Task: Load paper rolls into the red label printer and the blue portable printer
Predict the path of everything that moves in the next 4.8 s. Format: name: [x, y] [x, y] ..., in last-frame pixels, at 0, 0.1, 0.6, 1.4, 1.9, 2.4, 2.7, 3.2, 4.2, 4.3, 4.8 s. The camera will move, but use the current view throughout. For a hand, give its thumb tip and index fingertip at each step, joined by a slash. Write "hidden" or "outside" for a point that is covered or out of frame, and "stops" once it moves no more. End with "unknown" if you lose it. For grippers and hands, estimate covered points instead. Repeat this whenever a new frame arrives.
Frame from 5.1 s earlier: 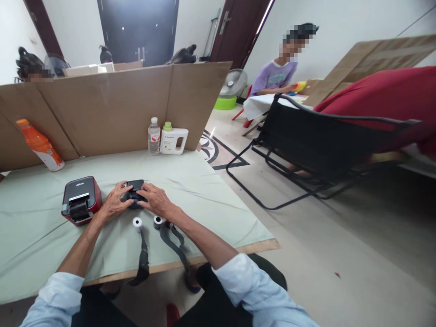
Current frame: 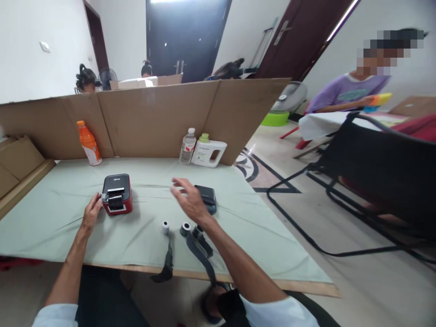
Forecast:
red label printer: [117, 194] [117, 194] [116, 192] [169, 191] [169, 191] [169, 190] [169, 189] [170, 189] [171, 189] stops
left hand: [103, 198]/[100, 193] [108, 202]/[103, 193] [117, 211]/[111, 193] [166, 209]/[160, 185] [159, 205]/[156, 182] [156, 202]/[156, 186] [156, 201]/[156, 188] [156, 200]/[157, 190] [156, 200]/[157, 189] [155, 199]/[157, 187] [161, 186]/[164, 187]
right hand: [171, 189]/[169, 182] [148, 195]/[147, 184] [120, 210]/[119, 190] [178, 207]/[169, 191] [178, 208]/[173, 189] [177, 206]/[173, 188] [175, 205]/[173, 187] [176, 205]/[173, 186] [176, 204]/[173, 189] [177, 204]/[173, 186] [172, 187]/[167, 179]

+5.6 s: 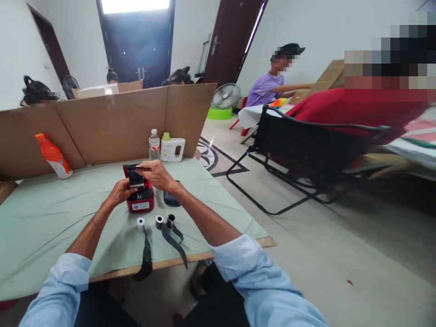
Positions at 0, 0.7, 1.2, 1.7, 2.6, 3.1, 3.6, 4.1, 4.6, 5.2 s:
white roll with wide black strip: [141, 223] [141, 223] hidden hidden [149, 218] [144, 220] [141, 221] [137, 221] [126, 218] [126, 217]
white roll with dark strip: [159, 222] [159, 222] [159, 222] [159, 222] [159, 222] [159, 222] [152, 222] [147, 226] [141, 230] hidden
black roll with hollow core: [171, 220] [171, 220] [171, 220] [171, 220] [162, 217] stops
white roll with dark strip: [136, 184] [135, 196] [189, 214] [184, 217] [170, 218] stops
left hand: [135, 190]/[139, 184] [131, 198]/[137, 192] [183, 217]/[188, 219] [166, 222]/[173, 207] [147, 217]/[157, 209] [142, 226]/[150, 221] [137, 223]/[143, 222] [130, 223]/[138, 221] [120, 219]/[128, 218] [118, 220]/[126, 218]
right hand: [136, 170]/[135, 176] [157, 198]/[155, 203] [220, 232]/[212, 228] [185, 226]/[181, 211] [170, 221]/[167, 215] [173, 214]/[171, 208] [153, 233]/[151, 224] [158, 226]/[156, 210] [135, 236]/[139, 226] [151, 223]/[151, 223]

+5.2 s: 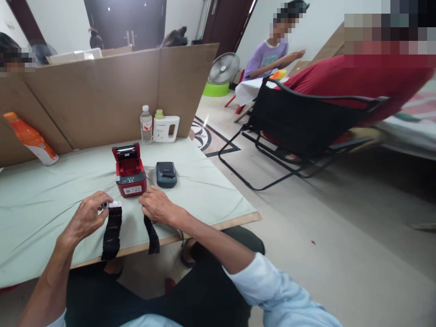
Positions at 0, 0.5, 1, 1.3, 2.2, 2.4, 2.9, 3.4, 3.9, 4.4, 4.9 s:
white roll with wide black strip: [114, 204] [118, 199] [125, 193] [128, 170] [128, 174] [128, 175] [128, 179] hidden hidden hidden hidden
left hand: [106, 208]/[115, 205] [112, 201]/[119, 201] [116, 196]/[124, 194] [120, 173]/[127, 169] [122, 173]/[126, 176] [112, 166]/[111, 154] [115, 175]/[116, 162] [119, 190]/[119, 173] stops
right hand: [142, 207]/[142, 207] [140, 209]/[137, 198] [135, 200]/[124, 194] [137, 176]/[128, 175] [137, 181]/[129, 181] [137, 185]/[127, 183] [138, 193]/[127, 189] [138, 196]/[128, 191] [142, 187]/[139, 166] [143, 187]/[137, 172] [143, 188]/[138, 172]

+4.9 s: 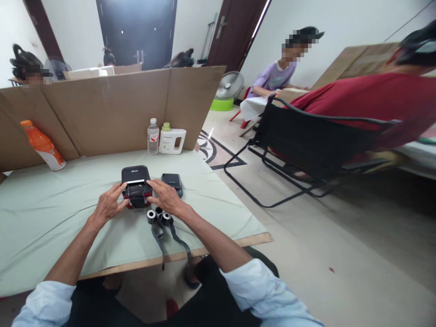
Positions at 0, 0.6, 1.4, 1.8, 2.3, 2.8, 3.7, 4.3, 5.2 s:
blue portable printer: [173, 184] [173, 184] [173, 184] [173, 184] [173, 184] [173, 184] [171, 183] [140, 190] [138, 191]
red label printer: [137, 187] [134, 187] [136, 185] [131, 187] [94, 195] [83, 199] stops
left hand: [126, 198]/[128, 183] [125, 198]/[126, 181] [130, 200]/[126, 179] [124, 200]/[122, 179] [86, 213]/[83, 190] [76, 216]/[69, 194] [166, 196]/[167, 184] [136, 202]/[135, 187] [134, 203]/[132, 190]
right hand: [148, 198]/[144, 182] [147, 197]/[143, 180] [147, 198]/[145, 185] [141, 199]/[138, 189] [106, 208]/[104, 199] [96, 212]/[94, 201] [172, 188]/[172, 182] [147, 197]/[144, 190] [147, 202]/[143, 189]

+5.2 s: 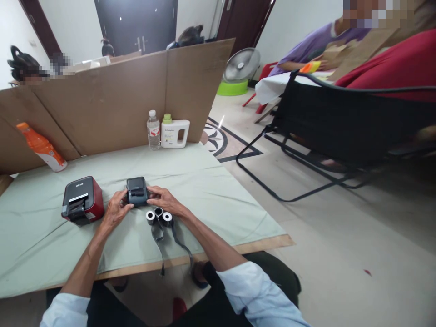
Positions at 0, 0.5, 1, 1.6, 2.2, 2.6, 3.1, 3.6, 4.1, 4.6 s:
left hand: [133, 204]/[131, 190] [131, 204]/[130, 194] [128, 199]/[129, 189] [127, 191]/[128, 184] [127, 189]/[127, 181] [128, 189]/[128, 181] [127, 190]/[127, 179] [127, 190]/[127, 179] [127, 189]/[127, 177] [130, 187]/[130, 175]

